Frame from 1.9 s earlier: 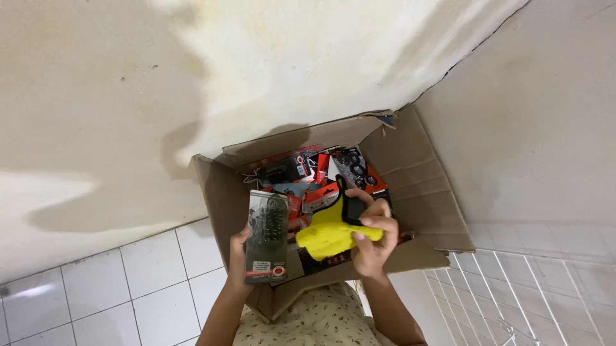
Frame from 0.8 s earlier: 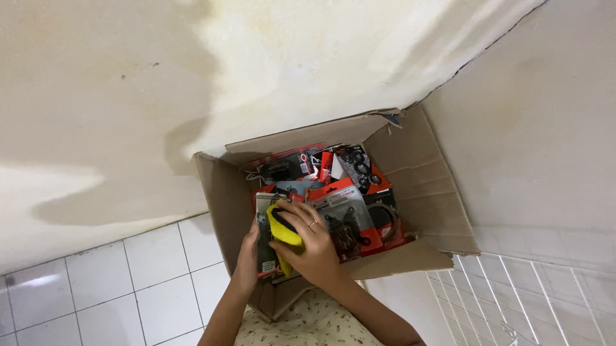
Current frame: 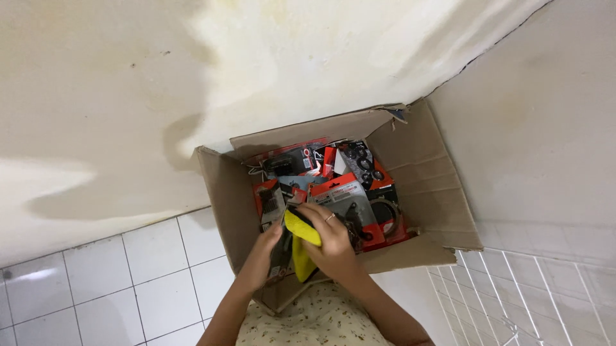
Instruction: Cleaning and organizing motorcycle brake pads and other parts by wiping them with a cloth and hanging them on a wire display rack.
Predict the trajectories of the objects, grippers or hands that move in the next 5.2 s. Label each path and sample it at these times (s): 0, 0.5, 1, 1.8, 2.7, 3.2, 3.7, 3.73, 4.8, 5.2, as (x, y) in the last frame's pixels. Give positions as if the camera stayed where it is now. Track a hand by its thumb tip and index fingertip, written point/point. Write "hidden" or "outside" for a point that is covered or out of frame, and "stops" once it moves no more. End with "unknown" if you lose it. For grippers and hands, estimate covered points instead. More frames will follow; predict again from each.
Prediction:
small gray-black printed parts box: (278, 245) (276, 241) (277, 234) (315, 228) hidden hidden hidden hidden hidden hidden
yellow and gray cloth: (302, 240) (299, 234) (300, 223) (402, 221) (385, 241) (352, 218) (311, 228) (312, 230) (314, 200) (301, 209)
red Yamaha brake pad kit pack: (348, 211) (348, 211) (348, 211) (348, 211) (326, 200) (286, 226) (289, 219) (290, 220) (297, 233) (305, 239)
left hand: (279, 225)/(291, 214) (267, 229)/(286, 218) (263, 227)/(273, 205) (295, 231)/(289, 206) (281, 231)/(274, 209) (280, 234)/(276, 219) (287, 224)/(290, 212) (289, 224)/(292, 211) (291, 227)/(256, 186) (297, 238)/(269, 192)
right hand: (303, 234)/(301, 206) (297, 224)/(297, 202) (294, 224)/(296, 203) (370, 187)/(379, 192) (359, 216)/(355, 218) (351, 210)/(374, 173) (300, 248)/(302, 218) (302, 248)/(303, 219) (303, 216)/(306, 178) (289, 219)/(286, 191)

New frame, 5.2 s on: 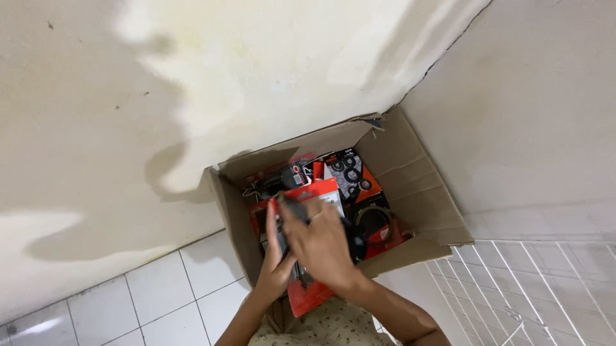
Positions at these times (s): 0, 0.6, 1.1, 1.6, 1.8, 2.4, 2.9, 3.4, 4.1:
yellow and gray cloth: (300, 217) (288, 219) (287, 222) (305, 211) (304, 221) (302, 238) (294, 243) (292, 257) (270, 215)
red Yamaha brake pad kit pack: (308, 245) (307, 241) (303, 237) (301, 239) (302, 238) (281, 226) (286, 231) (289, 235) (290, 238)
left hand: (300, 246)/(269, 206) (297, 247)/(264, 208) (297, 246)/(262, 208) (296, 249)/(266, 212) (296, 249)/(259, 212) (251, 234)/(226, 212) (247, 247)/(235, 210) (246, 246)/(240, 208) (257, 261)/(245, 209)
right hand: (291, 228)/(285, 202) (284, 234)/(272, 205) (280, 240)/(274, 207) (302, 230)/(297, 198) (297, 242)/(286, 211) (299, 254)/(285, 228) (295, 258)/(284, 234) (280, 278)/(273, 248) (263, 233)/(261, 199)

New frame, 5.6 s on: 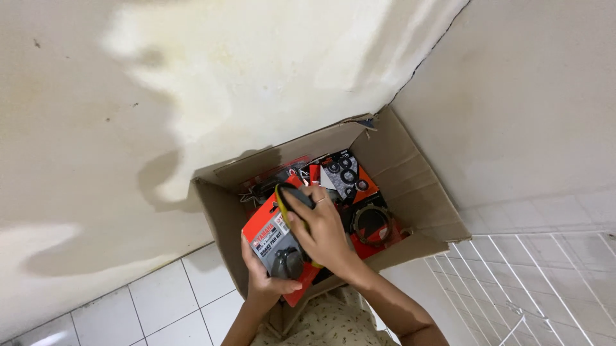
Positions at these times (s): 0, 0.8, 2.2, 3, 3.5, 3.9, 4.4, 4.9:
yellow and gray cloth: (295, 205) (317, 200) (269, 227) (278, 224) (270, 227) (315, 219) (282, 228) (267, 222)
left hand: (299, 291)/(245, 229) (302, 287)/(253, 223) (292, 287)/(276, 228) (296, 286)/(266, 225) (289, 281)/(266, 224) (280, 283)/(231, 225) (274, 280)/(252, 227) (291, 286)/(275, 233)
right hand: (290, 214)/(287, 189) (308, 208)/(313, 186) (263, 241)/(256, 219) (272, 240)/(267, 217) (262, 247)/(251, 227) (308, 207)/(309, 187) (280, 249)/(267, 225) (262, 242)/(255, 212)

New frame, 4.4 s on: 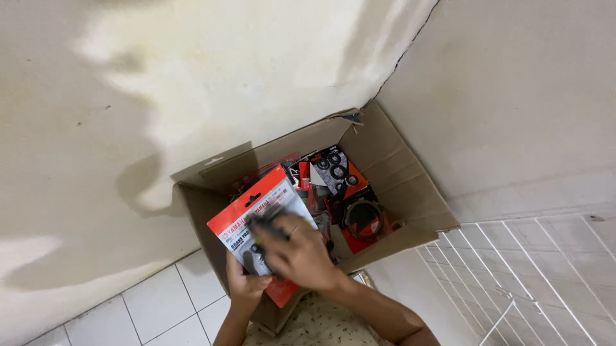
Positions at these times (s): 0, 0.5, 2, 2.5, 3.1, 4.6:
yellow and gray cloth: (271, 231) (256, 225) (272, 259) (289, 268) (298, 255) (309, 231)
red Yamaha brake pad kit pack: (269, 234) (287, 239) (256, 214) (241, 217) (240, 219) (267, 232)
left hand: (266, 283)/(243, 230) (284, 288)/(267, 235) (240, 235)/(243, 225) (223, 237)/(220, 221) (225, 235)/(219, 220) (252, 239)/(212, 216)
right hand: (270, 252)/(256, 228) (251, 245)/(243, 215) (254, 278)/(245, 256) (287, 289)/(264, 265) (293, 277)/(274, 247) (304, 237)/(298, 224)

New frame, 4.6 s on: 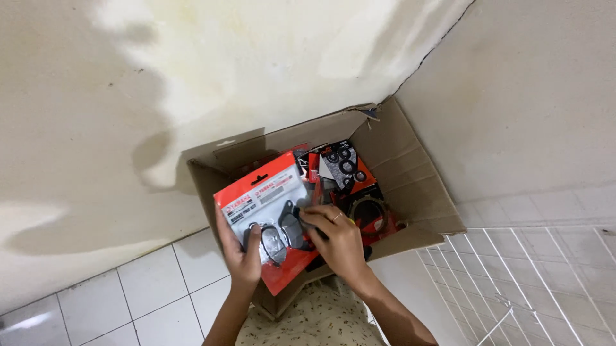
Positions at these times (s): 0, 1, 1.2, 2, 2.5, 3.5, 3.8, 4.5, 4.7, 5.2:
yellow and gray cloth: (316, 223) (315, 253) (308, 249) (273, 241) (294, 258) (325, 239) (314, 230) (270, 224) (289, 218) (252, 229)
red Yamaha brake pad kit pack: (272, 221) (250, 210) (257, 211) (261, 215) (254, 211) (255, 214) (262, 222) (258, 218) (263, 224) (265, 221)
left hand: (257, 227)/(219, 200) (236, 224)/(188, 209) (240, 226)/(195, 210) (245, 231)/(208, 214) (239, 225)/(197, 210) (238, 224)/(200, 204) (247, 227)/(213, 200) (247, 227)/(217, 198) (252, 226)/(221, 197) (244, 229)/(220, 203)
right hand: (309, 229)/(305, 215) (299, 249)/(302, 239) (290, 252)/(290, 242) (279, 253)/(278, 202) (291, 261)/(293, 206) (321, 235)/(339, 197) (327, 229)/(386, 189) (301, 232)/(307, 212) (314, 222)/(315, 212) (270, 284)/(262, 273)

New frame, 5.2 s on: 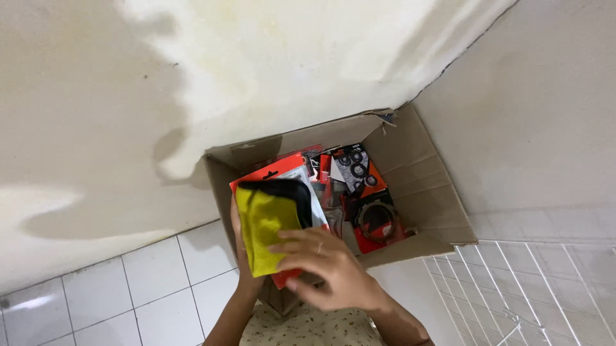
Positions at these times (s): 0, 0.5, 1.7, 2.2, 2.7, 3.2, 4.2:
yellow and gray cloth: (272, 223) (288, 236) (297, 237) (274, 247) (276, 245) (269, 263) (283, 200)
red Yamaha brake pad kit pack: (281, 216) (294, 229) (291, 225) (281, 221) (299, 232) (287, 220) (301, 232)
left hand: (261, 223)/(238, 196) (269, 226)/(259, 196) (278, 233)/(256, 196) (266, 221)/(245, 193) (287, 239)/(278, 218) (289, 236)/(266, 206) (287, 238)/(261, 205)
right hand: (287, 278)/(281, 266) (294, 223)/(295, 203) (306, 216)/(303, 198) (291, 291)/(269, 286) (268, 238)/(259, 222) (257, 294)/(252, 257) (273, 201)/(275, 182)

